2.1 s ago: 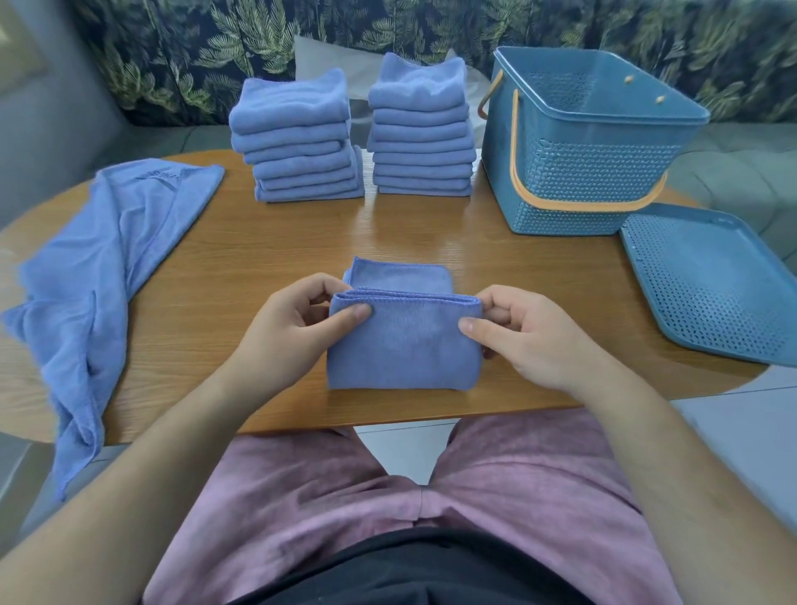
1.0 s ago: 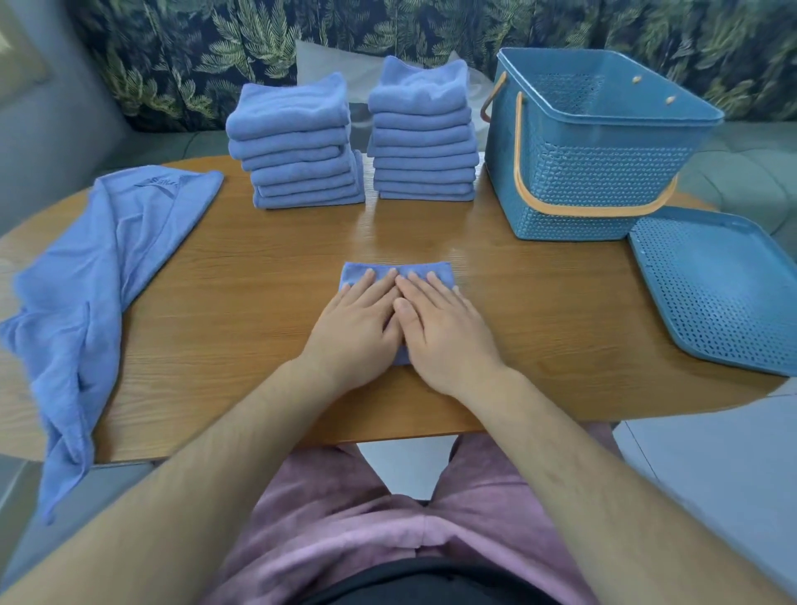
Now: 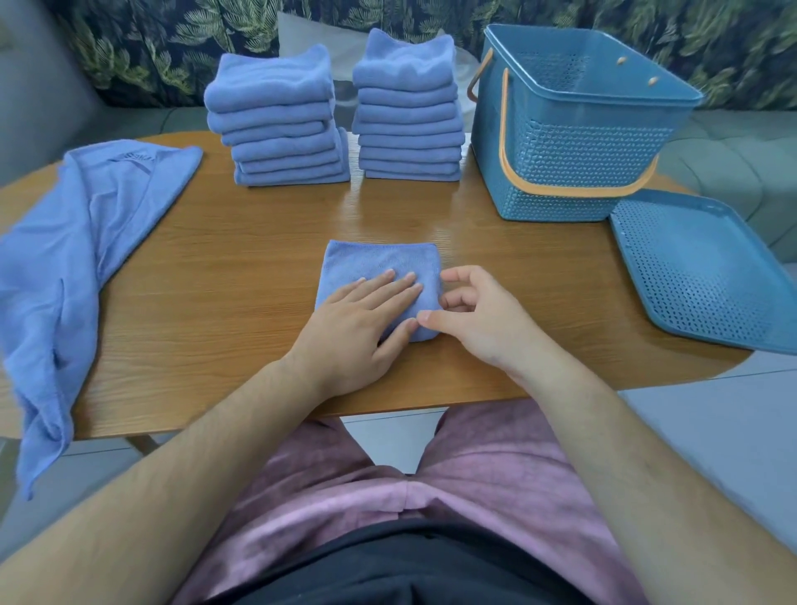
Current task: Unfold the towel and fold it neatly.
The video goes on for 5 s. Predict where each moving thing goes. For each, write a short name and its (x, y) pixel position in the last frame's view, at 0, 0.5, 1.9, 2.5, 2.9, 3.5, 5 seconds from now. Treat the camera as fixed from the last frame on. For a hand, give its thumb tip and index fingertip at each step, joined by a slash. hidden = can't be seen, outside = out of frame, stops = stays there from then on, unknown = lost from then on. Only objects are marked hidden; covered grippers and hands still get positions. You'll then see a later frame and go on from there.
blue towel: (381, 287) (383, 289) (311, 57) (280, 78) (268, 60) stops
blue towel: (68, 256) (68, 256) (68, 256) (68, 256) (68, 256) (34, 234) (334, 280)
left hand: (411, 320)/(416, 285) (412, 317)/(417, 282) (273, 48)/(269, 6) (244, 78)/(251, 91) (208, 79)/(209, 81) (75, 237)/(71, 219) (343, 218)/(349, 215)
right hand: (420, 316)/(440, 277) (427, 310)/(416, 285) (342, 64)/(340, 28) (301, 82)/(316, 85) (251, 69)/(261, 55) (86, 237)/(94, 219) (358, 205)/(357, 229)

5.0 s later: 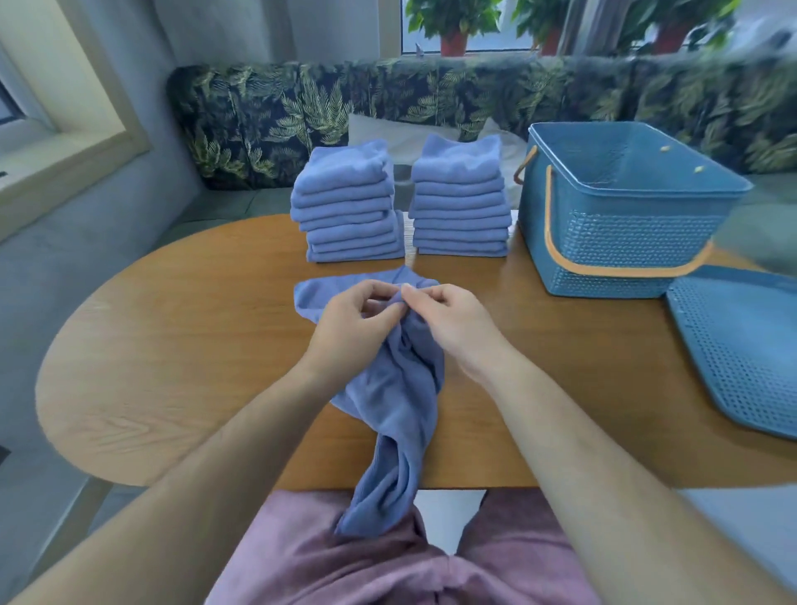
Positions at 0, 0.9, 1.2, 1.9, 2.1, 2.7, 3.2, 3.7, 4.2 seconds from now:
blue towel: (392, 374) (389, 382) (385, 378) (389, 352) (385, 306) (382, 137) (389, 230) (409, 238) (420, 335)
left hand: (399, 302)/(404, 299) (383, 332)/(375, 357) (384, 311)/(376, 318) (305, 292)/(306, 283) (277, 209)/(285, 198) (165, 3)/outside (274, 75)/(264, 32) (297, 240)/(289, 239) (323, 339)/(320, 352)
right hand: (412, 289)/(410, 310) (417, 309)/(414, 312) (420, 302)/(420, 303) (474, 275)/(467, 267) (490, 205)/(482, 209) outside (553, 82)/(537, 50) (552, 223)/(542, 218) (540, 350)/(527, 359)

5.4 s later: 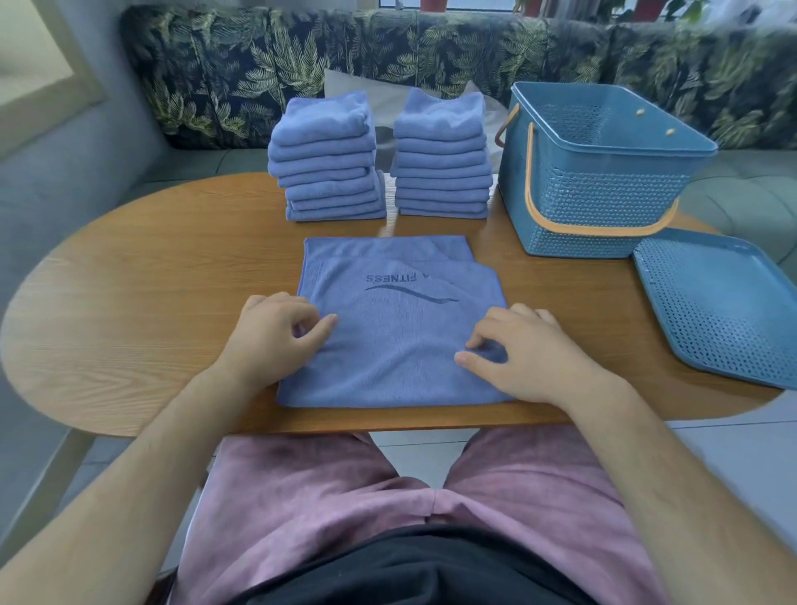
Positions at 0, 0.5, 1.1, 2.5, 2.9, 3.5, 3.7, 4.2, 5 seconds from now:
blue towel: (396, 327) (393, 354) (394, 361) (390, 363) (389, 354) (390, 357) (392, 357) (389, 356) (387, 350)
left hand: (329, 316)/(302, 343) (351, 332)/(351, 297) (365, 286)/(357, 278) (318, 272)/(315, 275) (303, 265)/(302, 270) (300, 273)/(295, 281) (299, 274)/(295, 280) (301, 269)/(295, 274) (296, 259)/(291, 269)
right hand: (459, 352)/(475, 352) (432, 354)/(431, 310) (424, 296)/(428, 272) (473, 292)/(469, 285) (458, 264)/(452, 266) (461, 272)/(469, 282) (459, 274)/(459, 280) (460, 268)/(455, 268) (466, 262)/(471, 264)

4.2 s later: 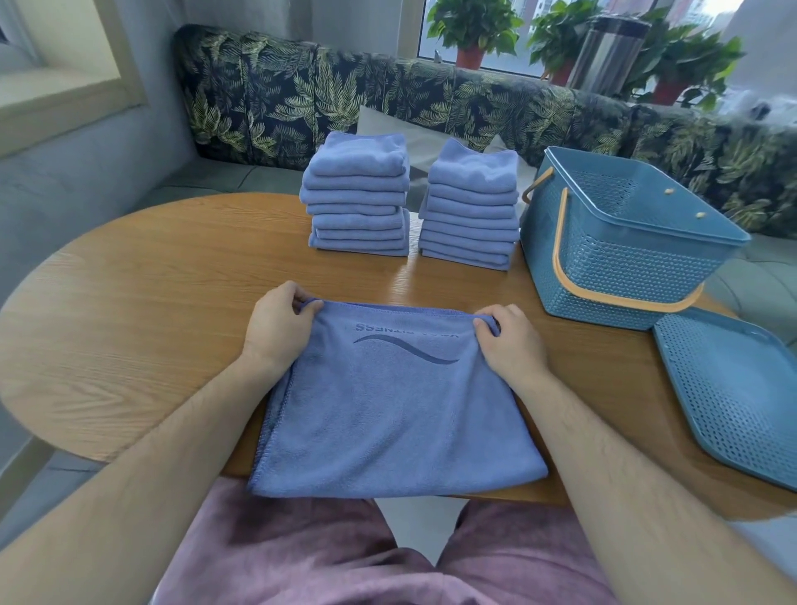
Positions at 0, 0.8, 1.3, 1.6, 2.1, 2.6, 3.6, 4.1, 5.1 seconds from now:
blue towel: (396, 402) (396, 397) (397, 398) (398, 396) (417, 251) (421, 263) (410, 335) (407, 334) (396, 336)
left hand: (319, 300)/(312, 304) (317, 290)/(309, 299) (320, 291)/(312, 300) (316, 288)/(309, 284) (307, 140)/(310, 141) (295, 237)/(300, 236) (321, 284)/(321, 286) (326, 276)/(324, 272) (352, 313)/(349, 290)
right hand: (480, 320)/(474, 319) (487, 314)/(492, 318) (484, 315)/(500, 324) (489, 317)/(494, 311) (547, 164)/(550, 164) (538, 281)/(537, 274) (496, 302)/(499, 310) (489, 303)/(496, 291) (449, 325)/(457, 292)

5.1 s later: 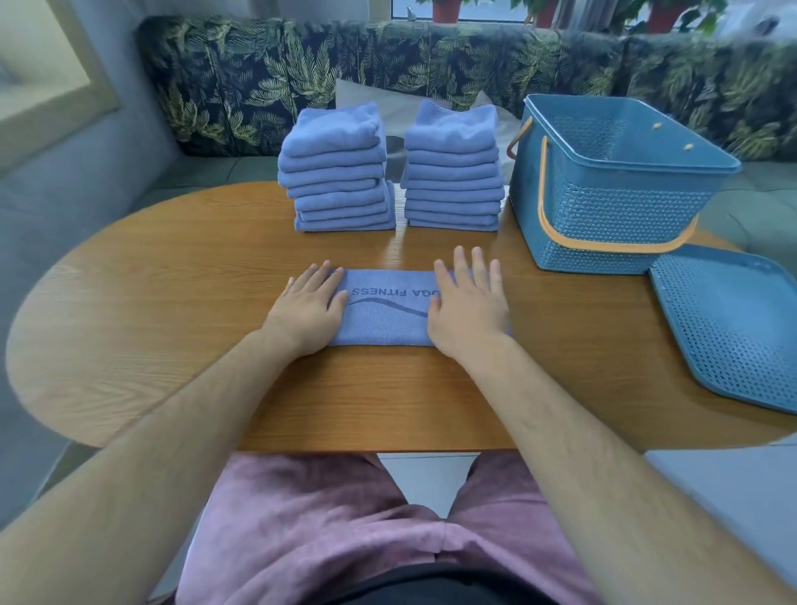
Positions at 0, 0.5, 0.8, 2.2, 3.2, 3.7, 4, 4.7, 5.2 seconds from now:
blue towel: (389, 308) (404, 302) (402, 300) (420, 334) (426, 315) (417, 313) (417, 309) (419, 280) (421, 300)
left hand: (343, 291)/(339, 269) (353, 324)/(341, 337) (388, 351)/(396, 320) (375, 319)/(365, 334) (414, 277)/(415, 278) (410, 311)/(399, 277) (411, 310)/(393, 282) (416, 270)/(398, 247) (416, 277)/(404, 260)
right hand: (438, 291)/(443, 257) (423, 307)/(415, 290) (438, 346)/(425, 323) (479, 327)/(473, 340) (447, 271)/(444, 260) (430, 311)/(445, 282) (429, 310)/(447, 281) (434, 270)/(428, 249) (432, 276)/(431, 258)

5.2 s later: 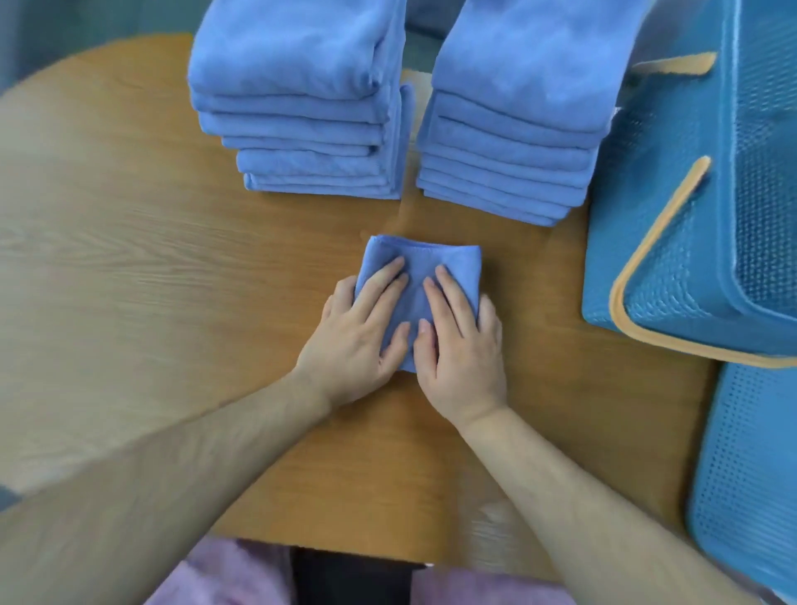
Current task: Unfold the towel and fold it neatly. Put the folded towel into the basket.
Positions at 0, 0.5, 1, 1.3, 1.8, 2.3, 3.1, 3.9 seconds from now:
blue towel: (417, 299) (447, 218) outside outside (691, 145) (656, 170) (718, 150) (718, 150)
blue towel: (536, 56) (536, 56) (536, 56) (536, 56) (536, 56) (536, 56) (536, 56) (544, 38)
left hand: (405, 321)/(398, 276) (421, 259)/(428, 179) outside outside (702, 188)/(677, 144) (630, 183)/(635, 126) (735, 52)/(718, 23) (509, 56)/(517, 24)
right hand: (429, 319)/(436, 280) (449, 282)/(487, 195) outside outside (683, 203)/(693, 152) (671, 210)/(683, 146) (740, 82)/(756, 4) (573, 81)/(582, 49)

